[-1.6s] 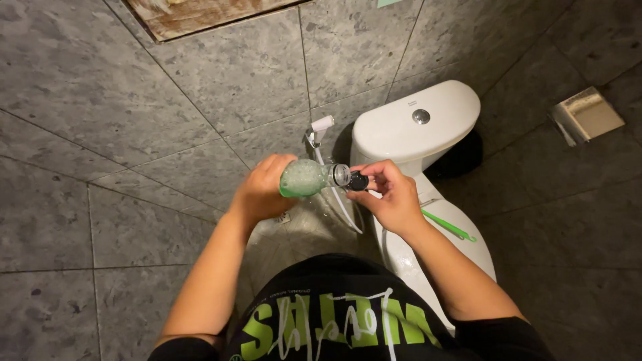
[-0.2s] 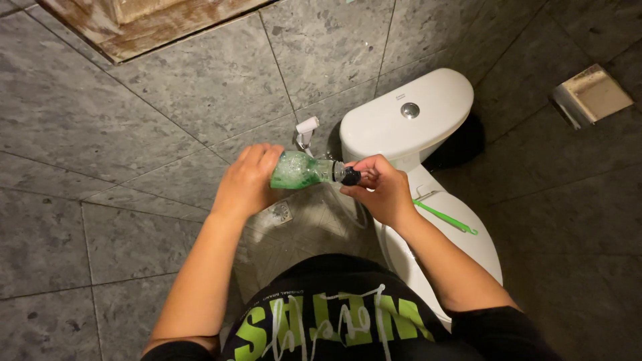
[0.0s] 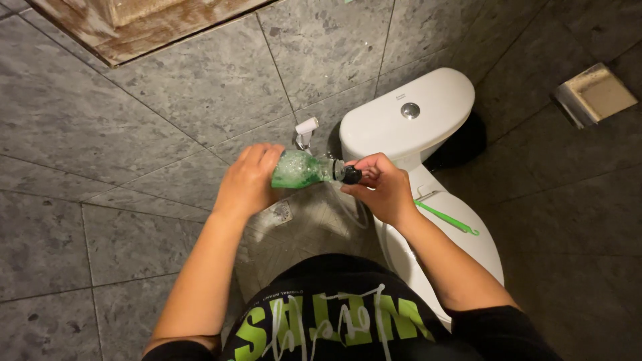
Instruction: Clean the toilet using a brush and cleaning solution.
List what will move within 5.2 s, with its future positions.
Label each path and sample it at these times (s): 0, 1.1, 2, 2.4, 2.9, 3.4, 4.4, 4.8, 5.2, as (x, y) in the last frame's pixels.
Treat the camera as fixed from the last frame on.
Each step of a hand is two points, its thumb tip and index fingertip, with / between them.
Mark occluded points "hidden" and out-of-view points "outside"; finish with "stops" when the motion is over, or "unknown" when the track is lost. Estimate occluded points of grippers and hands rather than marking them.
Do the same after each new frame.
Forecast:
clear bottle of green cleaner: (300, 169) (264, 220) (368, 213) (419, 202) (431, 212) (436, 227) (455, 260) stops
black bottle cap: (351, 175) (379, 106) (408, 214) (431, 215) (445, 216) (455, 234) (471, 263) stops
green toilet brush with red tip: (436, 213) (436, 213) (436, 213) (436, 213) (436, 213) (436, 213) (474, 55) (457, 73) (457, 87)
left hand: (280, 184)/(280, 150) (267, 244)/(255, 209) (352, 231)/(368, 203) (392, 218)/(412, 185) (379, 208)/(385, 174) (334, 200)/(334, 181) (325, 208)/(323, 193) (316, 213)/(313, 198) (290, 216)/(287, 207)
right hand: (347, 188)/(358, 169) (376, 116)/(380, 102) (402, 226)/(402, 209) (456, 192)/(458, 191) (435, 211)/(449, 214) (443, 227)/(454, 223) (474, 148)/(477, 144) (450, 143)/(456, 149) (461, 144)/(465, 151)

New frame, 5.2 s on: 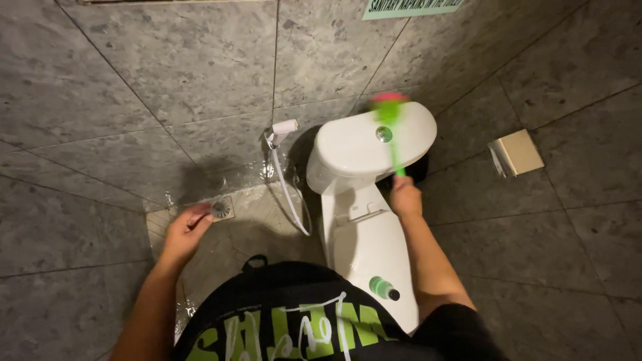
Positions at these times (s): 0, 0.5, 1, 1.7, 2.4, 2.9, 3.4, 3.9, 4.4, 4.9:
green toilet brush with red tip: (393, 140) (368, 149) (404, 150) (416, 133) (396, 132) (420, 140) (392, 126) (368, 146) (358, 163) (417, 159)
left hand: (210, 220)/(209, 208) (206, 211)/(206, 199) (211, 202)/(212, 189) (214, 188)/(216, 176) (201, 186)/(204, 174) (199, 177)/(202, 166) (203, 175)/(207, 163) (205, 172)/(209, 160) stops
right hand: (399, 176)/(402, 183) (392, 182)/(400, 188) (395, 188)/(396, 196) (404, 172)/(410, 179) (415, 172)/(422, 174) (409, 176)/(409, 181) (391, 171)/(393, 177) (389, 197)/(394, 199) (387, 211)/(393, 211) (404, 202)/(407, 209)

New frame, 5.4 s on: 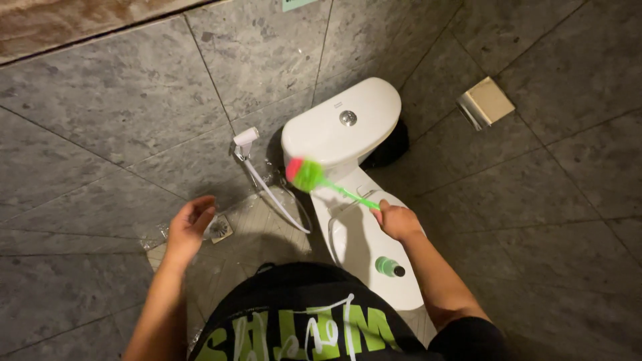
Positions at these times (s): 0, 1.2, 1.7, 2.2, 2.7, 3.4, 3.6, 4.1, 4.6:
green toilet brush with red tip: (335, 188) (360, 154) (369, 130) (355, 136) (379, 145) (347, 167) (385, 149) (338, 179) (385, 152)
left hand: (211, 210)/(211, 198) (200, 227)/(201, 214) (200, 229)/(200, 217) (198, 230)/(198, 219) (203, 229)/(204, 218) (213, 217)/(214, 205) (208, 216)/(211, 204) (211, 214)/(212, 202) (205, 216)/(206, 204)
right hand: (376, 206)/(386, 206) (381, 193)/(393, 196) (390, 162)/(393, 173) (382, 165)/(390, 174) (393, 178)/(394, 190) (382, 193)/(387, 200) (390, 188)/(394, 199) (372, 205)/(383, 207) (398, 190)/(401, 201)

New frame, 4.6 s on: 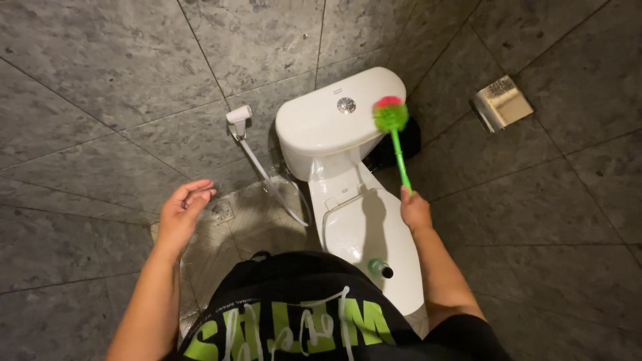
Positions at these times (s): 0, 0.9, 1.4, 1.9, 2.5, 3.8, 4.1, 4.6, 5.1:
green toilet brush with red tip: (396, 145) (403, 142) (349, 161) (393, 128) (339, 154) (384, 96) (331, 110) (371, 103) (345, 120)
left hand: (205, 194)/(207, 182) (206, 194)/(207, 183) (206, 195)/(207, 183) (199, 204)/(200, 191) (198, 203)/(198, 191) (195, 208)/(195, 196) (197, 209)/(197, 197) (188, 212)/(188, 199) (187, 216)/(187, 204)
right hand: (404, 186)/(406, 197) (403, 184)/(408, 195) (387, 188)/(396, 193) (390, 172)/(398, 180) (373, 180)/(386, 181) (381, 138)/(391, 145) (366, 140)/(378, 141) (391, 138)/(400, 146) (361, 162)/(372, 166)

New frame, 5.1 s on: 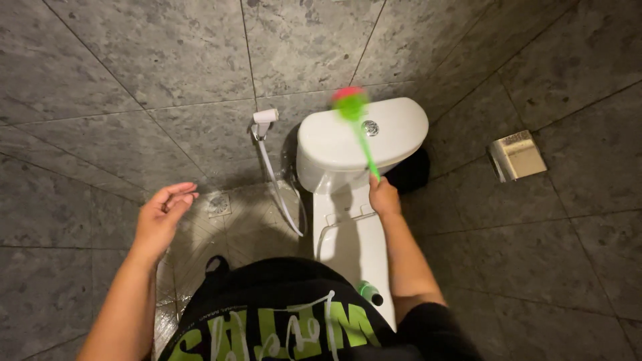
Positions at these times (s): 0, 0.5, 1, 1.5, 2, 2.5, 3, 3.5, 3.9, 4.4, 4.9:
green toilet brush with red tip: (360, 136) (368, 150) (368, 162) (373, 176) (365, 175) (351, 186) (381, 166) (416, 165) (375, 162) (366, 157) (374, 122)
left hand: (189, 198)/(191, 186) (195, 199)/(197, 188) (202, 191)/(204, 179) (208, 186)/(212, 175) (207, 189)/(211, 176) (199, 194)/(201, 183) (194, 195)/(196, 182) (193, 194)/(196, 182) (196, 191)/(198, 180) (193, 192)/(196, 180) (190, 195)/(193, 183)
right hand: (367, 180)/(377, 185) (383, 191)/(387, 199) (395, 200)/(400, 209) (396, 214)/(403, 221) (387, 215)/(397, 218) (379, 217)/(392, 218) (389, 208)/(392, 211) (404, 205)/(407, 213) (388, 208)/(398, 214) (389, 196)/(397, 204) (396, 161)/(403, 165)

